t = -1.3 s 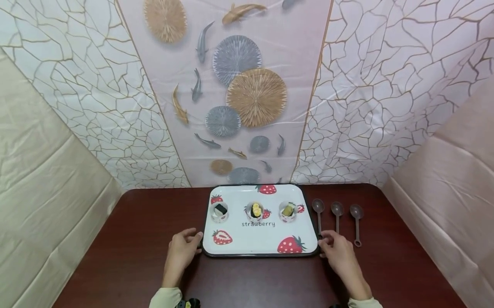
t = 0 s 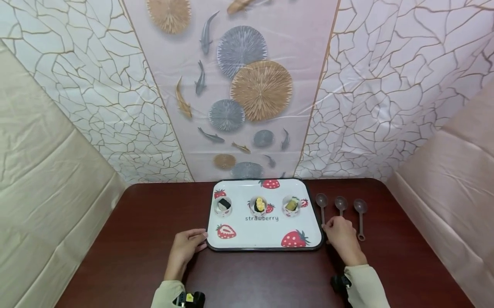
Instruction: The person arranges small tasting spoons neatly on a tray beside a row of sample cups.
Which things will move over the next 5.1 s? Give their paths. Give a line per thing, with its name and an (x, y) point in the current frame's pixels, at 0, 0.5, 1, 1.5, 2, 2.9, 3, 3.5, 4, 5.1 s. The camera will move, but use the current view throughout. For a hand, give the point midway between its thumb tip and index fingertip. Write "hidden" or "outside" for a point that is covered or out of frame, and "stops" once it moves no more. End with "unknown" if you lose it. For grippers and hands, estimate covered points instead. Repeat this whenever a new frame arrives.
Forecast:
small brown plastic spoon: (323, 212) (321, 213) (327, 212) (324, 210) (312, 205) (285, 201) (282, 201) (270, 201) (259, 202) (242, 204)
right hand: (328, 228) (329, 230) (332, 227) (328, 226) (317, 224) (290, 223) (286, 224) (273, 225) (262, 224) (246, 224)

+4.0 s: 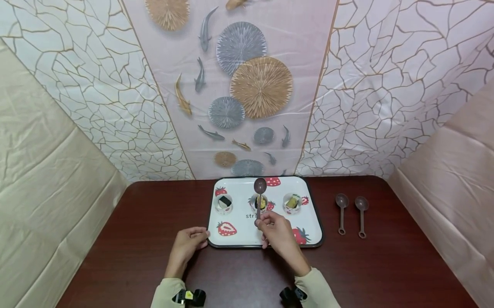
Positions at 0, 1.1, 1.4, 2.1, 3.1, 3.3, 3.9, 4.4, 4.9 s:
small brown plastic spoon: (259, 199) (242, 202) (242, 204) stops
right hand: (262, 221) (247, 222) (246, 221) (244, 220) (244, 221) (245, 221) (250, 221) (273, 219) (300, 213)

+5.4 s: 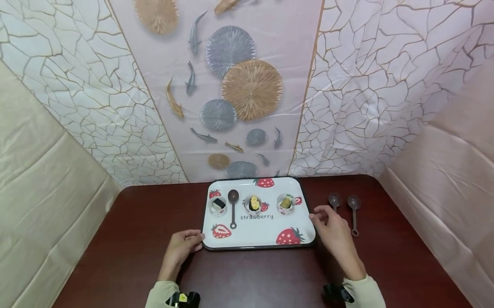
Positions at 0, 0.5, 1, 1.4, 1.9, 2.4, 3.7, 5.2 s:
small brown plastic spoon: (335, 210) (335, 210) (334, 211) (334, 210) (331, 213) (330, 213) (324, 205) (298, 191)
right hand: (317, 213) (339, 222) (338, 226) (338, 227) (334, 226) (332, 224) (322, 218) (301, 209)

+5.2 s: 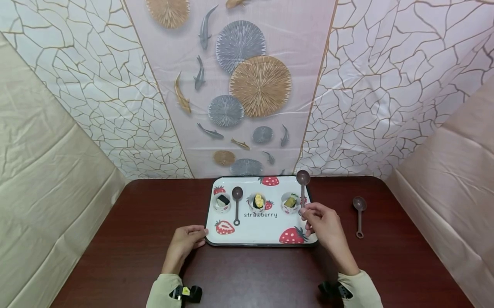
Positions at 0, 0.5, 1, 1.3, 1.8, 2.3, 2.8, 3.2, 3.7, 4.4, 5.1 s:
small brown plastic spoon: (303, 191) (292, 189) (283, 193) (279, 193) (275, 197) (275, 200) stops
right hand: (306, 208) (295, 207) (288, 210) (285, 211) (281, 214) (280, 218) (279, 220) (279, 219) (280, 219) (281, 220) (295, 218)

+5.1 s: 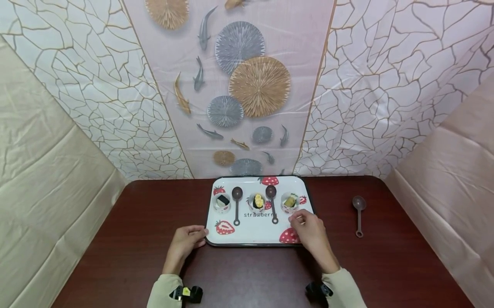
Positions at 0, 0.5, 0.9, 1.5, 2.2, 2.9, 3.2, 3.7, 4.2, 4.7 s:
small brown plastic spoon: (359, 214) (359, 214) (359, 214) (359, 214) (359, 214) (358, 215) (361, 217) (358, 212) (350, 205) (344, 200)
right hand: (295, 218) (326, 218) (347, 215) (366, 223) (363, 227) (362, 233) (359, 230) (354, 225) (348, 219) (343, 215)

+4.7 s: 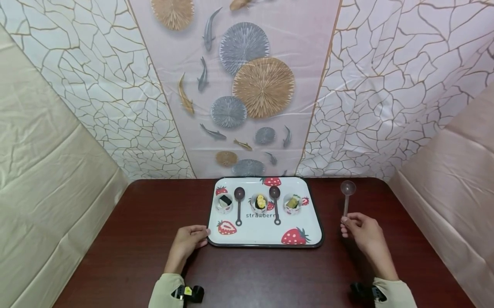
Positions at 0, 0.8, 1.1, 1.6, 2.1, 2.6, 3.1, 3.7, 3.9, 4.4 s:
small brown plastic spoon: (347, 202) (317, 201) (312, 201) (307, 203) stops
right hand: (346, 217) (322, 219) (318, 218) (314, 217) (313, 217) (314, 217) (313, 218) (318, 217) (321, 216) (324, 222)

